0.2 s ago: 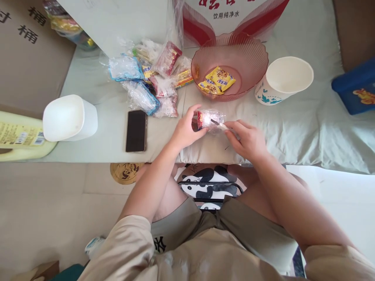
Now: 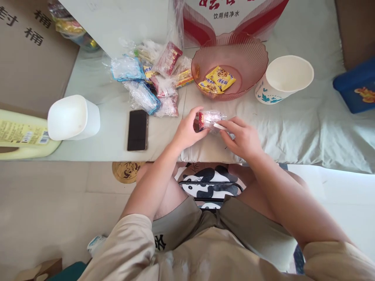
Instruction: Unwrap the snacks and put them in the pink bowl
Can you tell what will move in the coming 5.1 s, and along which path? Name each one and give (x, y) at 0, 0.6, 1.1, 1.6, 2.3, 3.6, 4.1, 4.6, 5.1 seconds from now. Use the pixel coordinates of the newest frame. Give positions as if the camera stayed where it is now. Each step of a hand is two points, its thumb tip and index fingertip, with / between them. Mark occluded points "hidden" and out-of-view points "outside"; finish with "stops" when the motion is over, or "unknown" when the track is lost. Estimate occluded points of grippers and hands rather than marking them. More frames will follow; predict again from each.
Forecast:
red and blue snack packets: (207, 120) (207, 120) (193, 116) (210, 134) (209, 130) (212, 127) (211, 132) (222, 133) (221, 136)
clear plastic wrap: (212, 119) (213, 120) (199, 116) (202, 122) (194, 122) (193, 120) (198, 149) (206, 146) (194, 149)
white utility knife: (223, 129) (231, 129) (251, 121) (256, 119) stops
left hand: (208, 130)/(205, 108) (208, 131)/(206, 111) (197, 123)/(191, 104) (195, 111)/(197, 115) (181, 112)/(178, 110) (185, 126)/(186, 127) (201, 135)/(198, 134) (208, 129)/(193, 127) (199, 138)/(205, 131)
right hand: (222, 130)/(216, 124) (224, 128)/(224, 122) (245, 122)/(247, 120) (213, 136)/(209, 123) (227, 126)/(220, 129) (231, 137)/(226, 138) (223, 144)/(217, 136) (224, 140)/(218, 127) (210, 146)/(207, 129)

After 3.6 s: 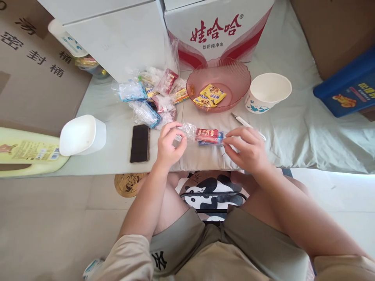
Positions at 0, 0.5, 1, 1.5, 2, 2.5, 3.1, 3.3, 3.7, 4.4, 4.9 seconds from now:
red and blue snack packets: (209, 137) (209, 141) (220, 142) (220, 145) (253, 122) (231, 98) stops
clear plastic wrap: (190, 131) (197, 157) (204, 154) (193, 158) (211, 137) (215, 135) (213, 132) (198, 135) (205, 133) (203, 130) (201, 135)
left hand: (183, 136)/(184, 137) (199, 144)/(196, 144) (204, 138)/(190, 138) (196, 147)/(202, 141) (192, 133)/(200, 130) (194, 135)/(203, 132) (206, 154)/(211, 146) (182, 126)/(183, 125) (200, 147)/(201, 145) (179, 135)/(185, 131) (174, 131)/(177, 129)
right hand: (224, 145)/(221, 146) (219, 151)/(214, 145) (220, 148)/(213, 136) (208, 154)/(204, 138) (236, 126)/(234, 121) (215, 119)/(211, 110) (209, 147)/(204, 139) (214, 149)/(208, 138) (215, 149)/(210, 136) (227, 133)/(230, 134) (228, 133)/(230, 134)

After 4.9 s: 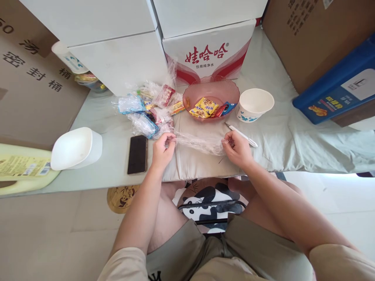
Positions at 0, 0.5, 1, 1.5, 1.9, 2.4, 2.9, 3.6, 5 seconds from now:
clear plastic wrap: (199, 144) (199, 144) (198, 145) (199, 136) (200, 138) (200, 139) (200, 141) (200, 144) (208, 163)
left hand: (173, 141)/(175, 138) (173, 145)/(176, 142) (173, 145)/(177, 143) (175, 145)/(178, 147) (178, 147)/(180, 151) (177, 144)/(180, 142) (180, 145)/(185, 142) (181, 145)/(185, 143) (187, 153)/(188, 158)
right hand: (223, 141)/(226, 142) (223, 141)/(225, 142) (221, 144)/(224, 144) (221, 142)/(223, 143) (222, 141)/(222, 139) (221, 141)/(220, 136) (222, 146)/(213, 135) (223, 145)/(214, 136) (214, 154)/(211, 152)

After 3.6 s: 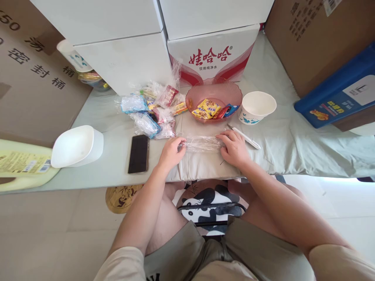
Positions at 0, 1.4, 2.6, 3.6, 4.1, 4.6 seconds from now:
clear plastic wrap: (202, 144) (210, 164) (210, 139) (204, 152) (208, 157) (210, 154)
left hand: (182, 146)/(187, 143) (190, 153)/(190, 158) (180, 150)/(181, 153) (196, 149)/(191, 159) (205, 150)/(202, 156) (213, 151)/(211, 147)
right hand: (224, 146)/(216, 138) (217, 155)/(213, 153) (214, 141)/(220, 149) (206, 152)/(208, 153) (209, 156)/(209, 155) (212, 148)/(211, 148)

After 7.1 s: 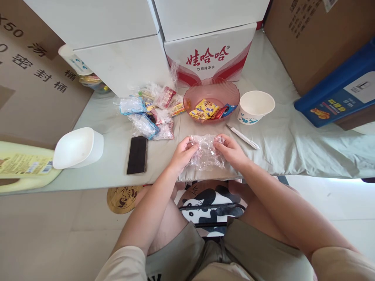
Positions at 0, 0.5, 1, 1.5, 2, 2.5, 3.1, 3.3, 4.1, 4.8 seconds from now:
clear plastic wrap: (206, 151) (202, 151) (203, 152) (207, 148) (206, 150) (209, 150) (208, 151) (207, 150) (203, 144) (230, 100)
left hand: (203, 145)/(197, 145) (200, 141)/(195, 142) (197, 140)/(192, 143) (192, 140)/(194, 141) (200, 149)/(198, 146) (202, 151)/(203, 147) (209, 154)/(207, 148) (208, 151)/(203, 148) (203, 145)/(194, 145) (229, 105)/(228, 97)
right hand: (212, 143)/(215, 145) (207, 153)/(211, 153) (209, 145)/(215, 149) (222, 140)/(221, 136) (215, 143)/(218, 145) (210, 147)/(213, 142) (208, 150)/(207, 148) (210, 148)/(207, 143) (206, 145)/(207, 142) (204, 142)/(200, 142)

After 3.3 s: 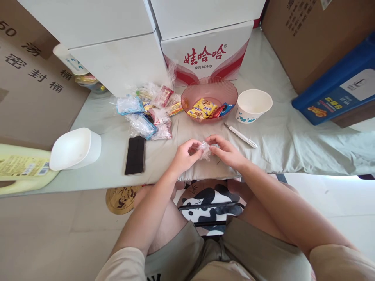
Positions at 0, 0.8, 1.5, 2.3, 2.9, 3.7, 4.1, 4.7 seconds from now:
clear plastic wrap: (204, 150) (201, 143) (227, 99) hidden hidden hidden hidden hidden
plastic-wrapped red snack bundle: (164, 96) (164, 96) (164, 96) (164, 96) (164, 96) (166, 93) (143, 94) (197, 142)
left hand: (206, 151)/(201, 147) (201, 145)/(192, 145) (226, 104)/(225, 97) (264, 85)/(261, 85) (156, 131)/(155, 134) (164, 94)/(164, 96) (140, 99)/(146, 99) (192, 132)/(194, 137)
right hand: (208, 147)/(205, 142) (204, 145)/(205, 141) (202, 141)/(198, 141) (204, 141)/(199, 143) (198, 156)/(198, 158) (198, 156)/(198, 159) (199, 157)/(198, 157) (197, 159)/(201, 155)

